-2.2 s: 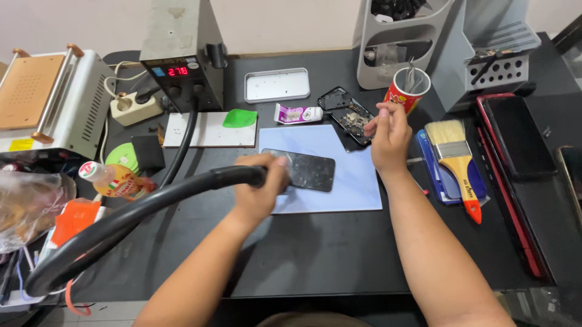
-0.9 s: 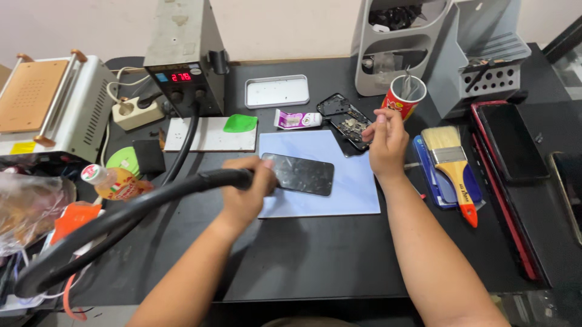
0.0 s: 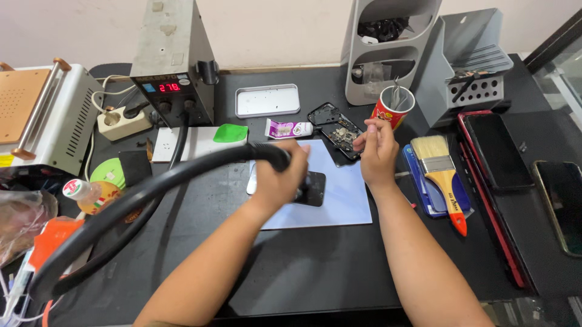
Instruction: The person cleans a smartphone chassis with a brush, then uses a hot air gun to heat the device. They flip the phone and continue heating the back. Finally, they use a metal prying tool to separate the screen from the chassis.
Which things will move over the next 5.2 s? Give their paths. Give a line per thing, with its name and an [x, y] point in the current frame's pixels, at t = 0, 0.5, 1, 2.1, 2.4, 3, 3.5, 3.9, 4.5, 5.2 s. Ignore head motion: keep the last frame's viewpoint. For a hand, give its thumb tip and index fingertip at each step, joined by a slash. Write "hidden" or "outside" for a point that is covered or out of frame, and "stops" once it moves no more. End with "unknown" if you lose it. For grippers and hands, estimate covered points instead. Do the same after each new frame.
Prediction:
black hot air gun handpiece with hose: [284, 163] [220, 184] [240, 147] [219, 186] [222, 164] [280, 151] [287, 188] [223, 184] [254, 147] [256, 180]
left hand: [309, 149]/[300, 170] [238, 165]/[235, 190] [255, 126]/[248, 149] [240, 167]/[234, 192] [237, 143]/[230, 166] [301, 136]/[296, 153] [312, 173]/[298, 198] [243, 164]/[239, 188] [270, 127]/[265, 145] [277, 164]/[270, 187]

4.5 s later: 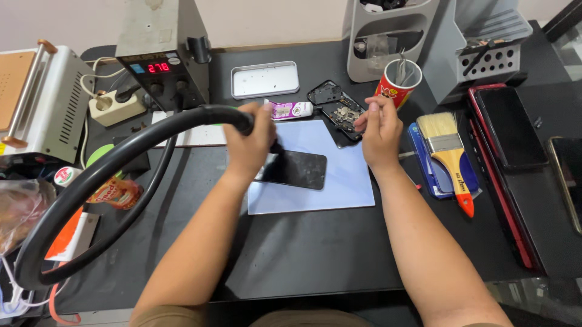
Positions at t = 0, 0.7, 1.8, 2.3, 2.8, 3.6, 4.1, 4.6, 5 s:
black hot air gun handpiece with hose: [253, 128] [256, 165] [286, 175] [212, 162] [258, 132] [221, 173] [180, 161] [132, 142] [188, 136]
left hand: [270, 107]/[264, 127] [278, 146]/[270, 171] [313, 157]/[298, 181] [227, 137]/[225, 162] [278, 111]/[275, 132] [245, 148]/[243, 174] [189, 132]/[197, 153] [122, 136]/[126, 108] [209, 127]/[178, 105]
right hand: [373, 105]/[366, 102] [375, 105]/[368, 102] [375, 104]/[368, 103] [374, 104]/[367, 103] [375, 103]/[368, 102] [373, 105]/[366, 104] [377, 109]/[373, 105] [267, 150]/[252, 151] [223, 128]/[207, 141]

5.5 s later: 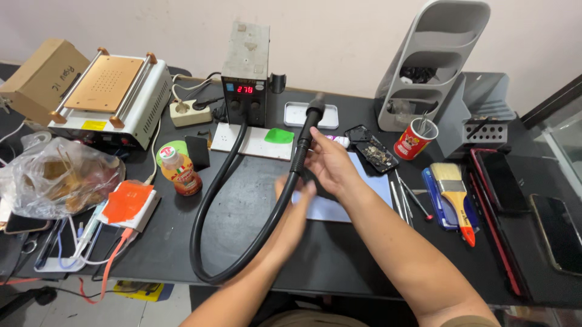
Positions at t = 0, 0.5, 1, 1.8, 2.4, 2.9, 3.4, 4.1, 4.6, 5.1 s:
black hot air gun handpiece with hose: [307, 132] [315, 114] [290, 90] [276, 77] [280, 83] stops
black smartphone screen and chassis: [317, 188] [317, 188] [317, 188] [315, 182] [321, 183] [331, 185] [329, 166] [299, 172] [302, 171] [304, 165]
left hand: [313, 186]/[300, 175] [307, 122]/[294, 110] [295, 105]/[285, 93] [283, 96]/[270, 81] [320, 156]/[314, 147] [321, 174]/[318, 165] [317, 164]/[302, 143] [306, 160]/[313, 160] [300, 155]/[319, 156] [292, 150]/[324, 152]
right hand: [314, 130]/[306, 136] [318, 129]/[309, 126] [323, 148]/[320, 133] [342, 191]/[343, 174] [330, 203]/[337, 167] [327, 202]/[330, 164] [326, 189]/[340, 152] [351, 211]/[372, 171] [409, 223]/[421, 218] [408, 227]/[419, 215]

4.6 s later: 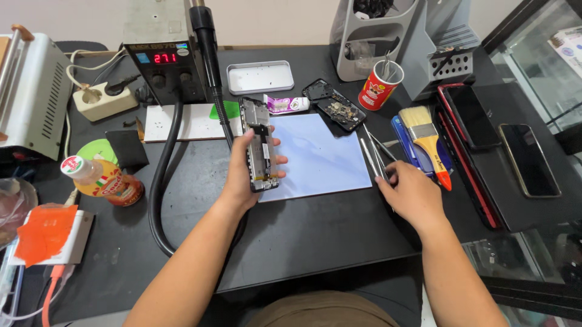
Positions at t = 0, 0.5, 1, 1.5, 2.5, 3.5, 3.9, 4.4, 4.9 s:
black smartphone screen and chassis: [259, 144] [259, 138] [281, 149] [299, 163] [266, 154] [264, 157] [265, 158] [274, 168] [276, 166]
long metal tweezers (prying tool): [378, 163] [378, 163] [378, 163] [378, 163] [378, 163] [382, 153] [452, 143] [341, 150] [334, 147]
left hand: [249, 133]/[272, 128] [236, 129]/[275, 123] [268, 142]/[265, 114] [293, 168]/[299, 138] [281, 158]/[254, 122] [274, 155]/[255, 116] [274, 161]/[263, 120] [287, 183]/[279, 131] [291, 187]/[284, 131]
right hand: [379, 180]/[391, 172] [379, 184]/[387, 169] [350, 162]/[359, 139] [324, 146]/[317, 139] [391, 196]/[395, 186] [400, 179]/[399, 173] [420, 157]/[426, 152] [305, 156]/[310, 150] [303, 158]/[307, 151]

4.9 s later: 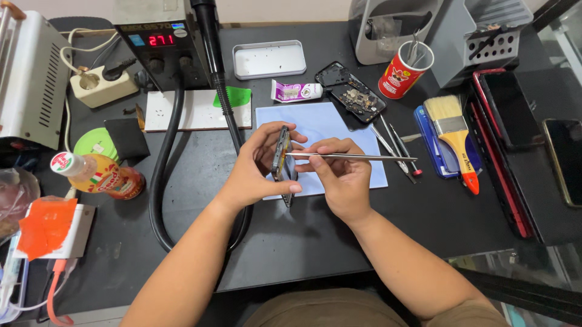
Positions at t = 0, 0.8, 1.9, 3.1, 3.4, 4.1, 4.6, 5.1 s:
black smartphone screen and chassis: [284, 164] [286, 162] [291, 155] [289, 153] [285, 153] [291, 153] [294, 151] [297, 154]
long metal tweezers (prying tool): [351, 156] [348, 158] [340, 157] [340, 155] [340, 152] [346, 151] stops
left hand: [299, 192]/[294, 126] [303, 195]/[297, 130] [314, 181]/[294, 128] [312, 176]/[288, 124] [313, 175]/[287, 130] [303, 179]/[292, 127] [305, 179]/[294, 139] [307, 187]/[292, 147]
right hand: [314, 158]/[319, 151] [312, 163]/[317, 157] [318, 163]/[322, 158] [319, 161]/[325, 158] [321, 158]/[326, 154] [327, 155]/[330, 151] stops

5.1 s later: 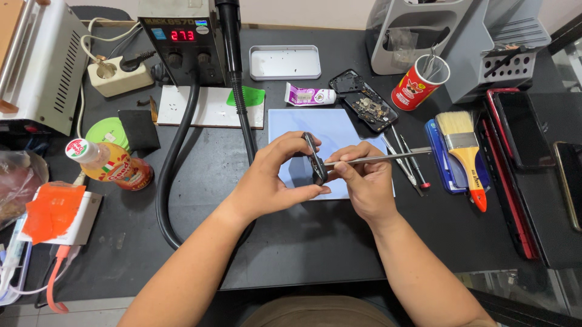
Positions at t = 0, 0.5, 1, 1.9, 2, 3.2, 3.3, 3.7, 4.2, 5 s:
black smartphone screen and chassis: [315, 159] [318, 160] [317, 159] [311, 161] [311, 161] [314, 158] [315, 157] [310, 158] [306, 155] [303, 152]
long metal tweezers (prying tool): [377, 158] [378, 157] [379, 158] [382, 157] [382, 157] [382, 158] [382, 159] [384, 157] [436, 177] [360, 177]
left hand: [322, 192]/[310, 151] [325, 192]/[317, 145] [325, 191]/[318, 142] [325, 186]/[316, 147] [326, 185]/[316, 147] [329, 187]/[320, 158] [329, 186]/[319, 156] [324, 183]/[317, 152] [328, 175]/[315, 146] [326, 172]/[311, 143]
right hand: [339, 164]/[346, 162] [342, 162]/[347, 161] [339, 164]/[346, 163] [341, 162]/[349, 160] [341, 162]/[348, 160] [340, 162]/[346, 160] [339, 163]/[347, 160] [358, 152]/[350, 154] [438, 167]/[398, 154] [341, 176]/[338, 164]

